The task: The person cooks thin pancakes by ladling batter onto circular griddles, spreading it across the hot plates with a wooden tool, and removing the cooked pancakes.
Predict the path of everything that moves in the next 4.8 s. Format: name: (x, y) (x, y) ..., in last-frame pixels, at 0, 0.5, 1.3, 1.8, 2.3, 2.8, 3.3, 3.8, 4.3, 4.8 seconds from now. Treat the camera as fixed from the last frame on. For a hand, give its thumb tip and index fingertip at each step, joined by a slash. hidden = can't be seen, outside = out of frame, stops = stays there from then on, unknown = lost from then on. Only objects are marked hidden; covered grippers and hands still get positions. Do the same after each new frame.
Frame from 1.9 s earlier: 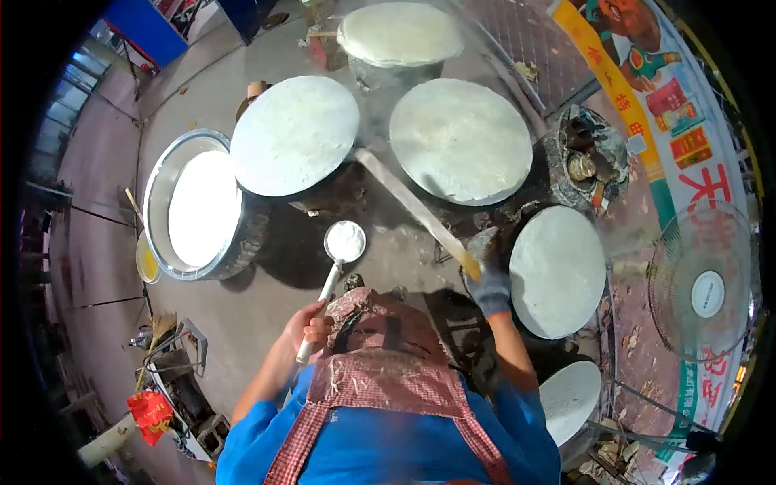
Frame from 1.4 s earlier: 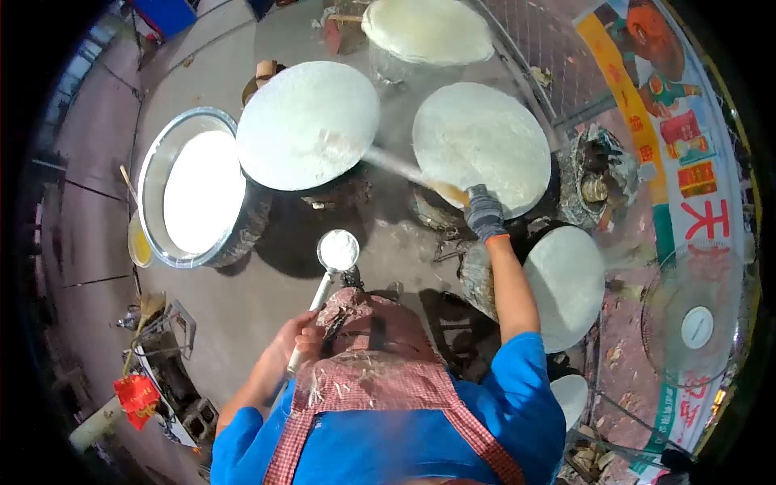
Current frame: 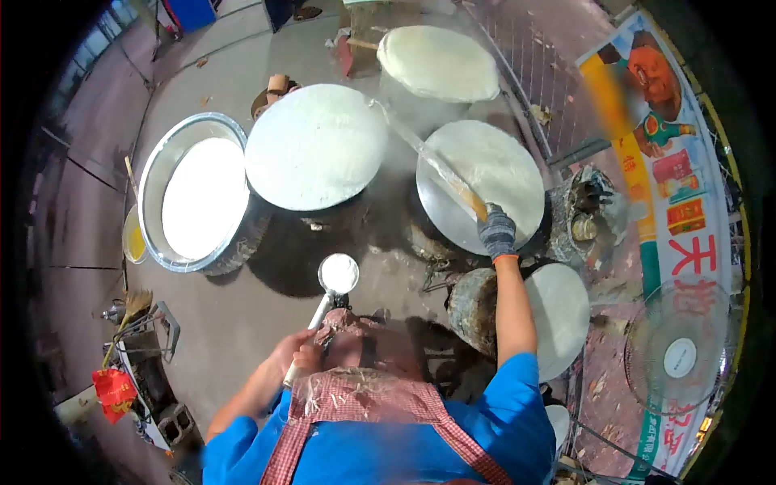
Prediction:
metal ladle with white handle: (325, 303) (301, 273) (291, 212) (280, 196) (222, 221) (188, 243) (163, 244) hidden (92, 232) (58, 227)
long wooden spreader: (430, 158) (617, 130) outside (514, 76) (383, 40) (189, 211) (210, 232) (89, 114) (151, 189) (120, 160)
thin round pancake: (487, 179) (550, 159) (491, 42) (440, 65) stops
left hand: (312, 330)/(305, 342) (284, 299)/(272, 313) (283, 250)/(280, 271) (271, 231)/(271, 252) (226, 251)/(231, 238) (190, 251)/(192, 251) (162, 239)/(157, 251) unknown
right hand: (482, 215)/(489, 207) (596, 168)/(610, 172) (556, 4)/(559, 7) (462, 83)/(467, 81) (419, 86)/(425, 79) (206, 199)/(215, 192) (230, 247)/(244, 238) (120, 125)/(125, 109) (180, 202)/(185, 189) (156, 194)/(161, 179)

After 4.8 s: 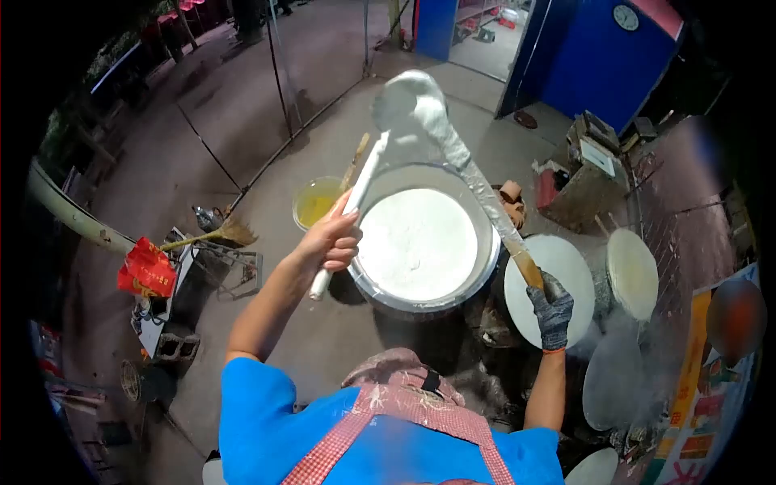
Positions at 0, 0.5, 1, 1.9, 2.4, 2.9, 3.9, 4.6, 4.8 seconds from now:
metal ladle with white handle: (372, 164) (434, 185) (527, 280) (629, 373) (673, 350) (627, 348) (585, 378) (559, 383) (552, 384)
long wooden spreader: (487, 200) (487, 242) (535, 328) (619, 421) (622, 410) (618, 401) (621, 384) (620, 381) (633, 370)
left hand: (355, 211)/(367, 199) (415, 231)/(419, 216) (495, 310)/(502, 300) (615, 382)/(625, 369) (651, 359)/(668, 349) (606, 350)/(620, 340) (569, 399)/(570, 391) (547, 408)/(543, 397) (542, 410)/(536, 401)
right hand: (529, 287)/(532, 275) (509, 329)/(510, 329) (534, 392)/(538, 388) (591, 451)/(590, 452) (602, 427)/(601, 426) (600, 418)/(599, 418) (605, 421)/(606, 418) (614, 421)/(613, 416) (624, 411)/(621, 408)

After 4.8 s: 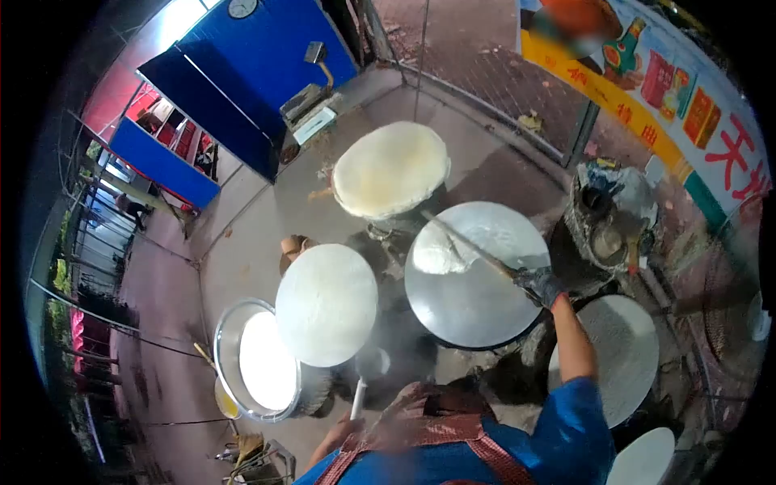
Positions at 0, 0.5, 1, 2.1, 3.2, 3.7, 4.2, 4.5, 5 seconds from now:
metal ladle with white handle: (360, 390) (355, 399) (348, 410) (299, 423) (334, 408) (345, 405) (332, 392) (341, 377) (416, 323)
long wooden spreader: (470, 246) (451, 262) (461, 286) (428, 330) (464, 333) (511, 299) (503, 297) (505, 295) (521, 326)
left hand: (362, 423)/(362, 415) (361, 433)/(357, 423) (348, 443)/(347, 433) (287, 455)/(297, 439) (322, 439)/(317, 439) (334, 439)/(342, 428) (318, 419)/(311, 424) (324, 403)/(318, 409) (423, 339)/(414, 345)
right hand: (521, 287)/(520, 284) (515, 278)/(521, 281) (527, 286)/(530, 288) (435, 381)/(445, 375) (470, 383)/(486, 376) (520, 326)/(530, 313) (499, 355)/(504, 347) (518, 343)/(524, 331) (517, 371)/(528, 363)

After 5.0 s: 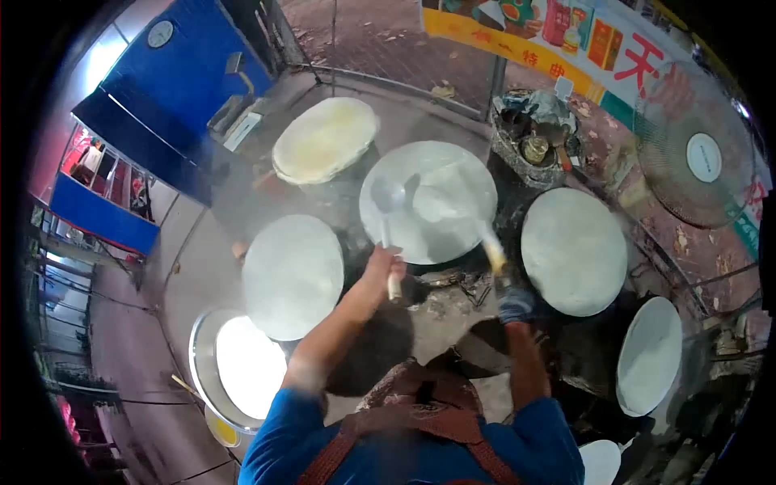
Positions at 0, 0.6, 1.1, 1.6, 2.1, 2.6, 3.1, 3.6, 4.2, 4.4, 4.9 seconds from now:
metal ladle with white handle: (387, 230) (361, 295) (419, 341) (535, 420) (577, 373) (577, 364) (579, 394) (577, 466) (546, 463) (523, 472) (505, 483)
long wooden spreader: (483, 230) (436, 223) (560, 332) (626, 373) (609, 340) (655, 326) hidden hidden outside outside outside
thin round pancake: (649, 355) (649, 355) (649, 355) (649, 355) (649, 355) (653, 357) (699, 424) outside outside stops
left hand: (398, 244)/(391, 252) (351, 311)/(363, 307) (384, 357)/(402, 359) (507, 416)/(513, 427) (555, 374)/(555, 388) (558, 362)/(552, 370) (559, 394)/(559, 401) (565, 467)/(562, 472) (523, 470)/(528, 468) (503, 465)/(494, 474) (496, 469)/(489, 480)
right hand: (495, 273)/(503, 265) (467, 306)/(480, 300) (533, 386)/(538, 384) (600, 435)/(605, 432) (624, 394)/(627, 389) (658, 388)/(659, 385) (690, 466)/(686, 469) outside outside outside outside

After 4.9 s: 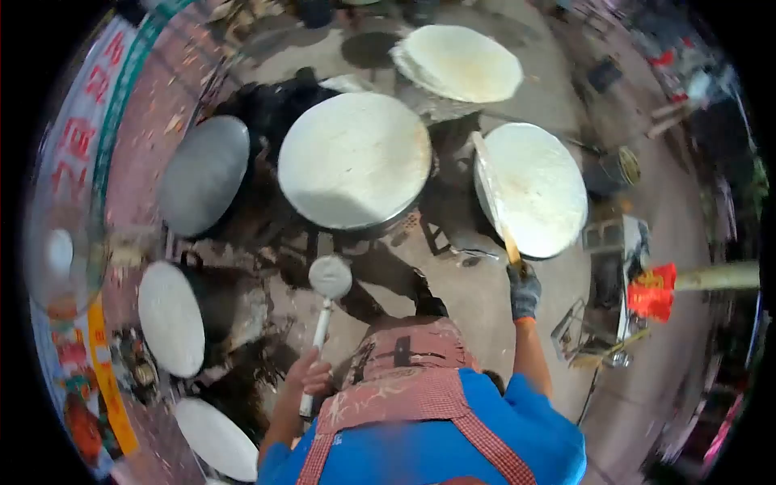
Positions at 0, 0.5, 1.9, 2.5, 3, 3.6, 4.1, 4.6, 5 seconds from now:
metal ladle with white handle: (324, 318) (340, 346) (328, 307) (340, 290) (399, 304) (489, 312) (489, 320) (464, 343) (416, 342)
long wooden spreader: (495, 200) (399, 236) outside (523, 53) (598, 239) (592, 286) (561, 302) (488, 252) (538, 146)
thin round pancake: (354, 160) (354, 160) (450, 12) (475, 68) stops
thin round pancake: (531, 190) (531, 190) (531, 190) (531, 190) (531, 190) (531, 190) (531, 190) (533, 191) (540, 175)
left hand: (310, 347)/(314, 359) (343, 371)/(352, 359) (333, 341)/(341, 324) (345, 327)/(355, 308) (382, 327)/(388, 336) (478, 336)/(491, 325) (479, 344)/(492, 334) (458, 369)/(471, 355) (410, 370)/(426, 360)
right hand: (511, 267)/(521, 263) (424, 259)/(428, 250) outside (508, 87)/(512, 92) (590, 290)/(590, 298) (598, 344)/(602, 340) (587, 347)/(594, 339) (541, 276)/(546, 264) (583, 192)/(582, 189)

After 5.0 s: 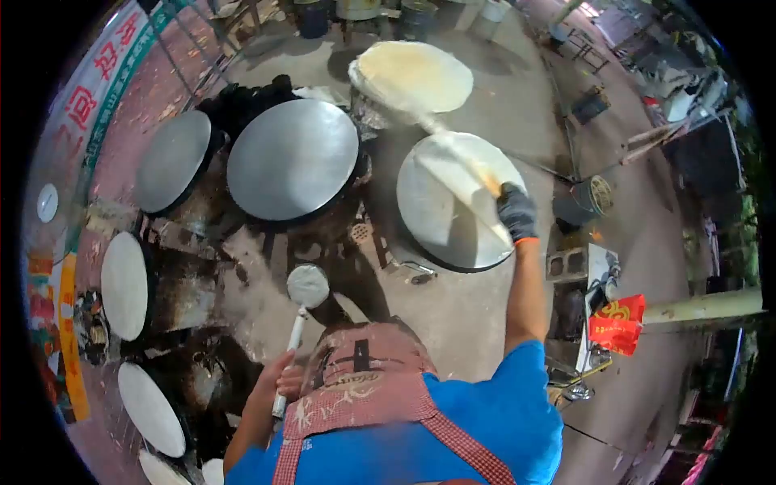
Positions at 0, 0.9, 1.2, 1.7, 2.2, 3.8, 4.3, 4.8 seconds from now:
metal ladle with white handle: (298, 327) (275, 279) (267, 287) (279, 316) (321, 465) hidden outside (207, 326)
long wooden spreader: (451, 145) outside (507, 15) (488, 68) (206, 220) hidden outside (297, 266)
thin round pancake: (473, 184) (485, 56) (415, 40) (413, 83) hidden hidden hidden (405, 73)
left hand: (289, 354)/(306, 348) (272, 311)/(282, 301) (267, 318)/(274, 305) (285, 343)/(292, 326) (338, 465)/(358, 468) unknown
right hand: (502, 194)/(503, 192) outside (489, 30)/(486, 38) (462, 95)/(464, 97) (259, 220)/(249, 211) unknown

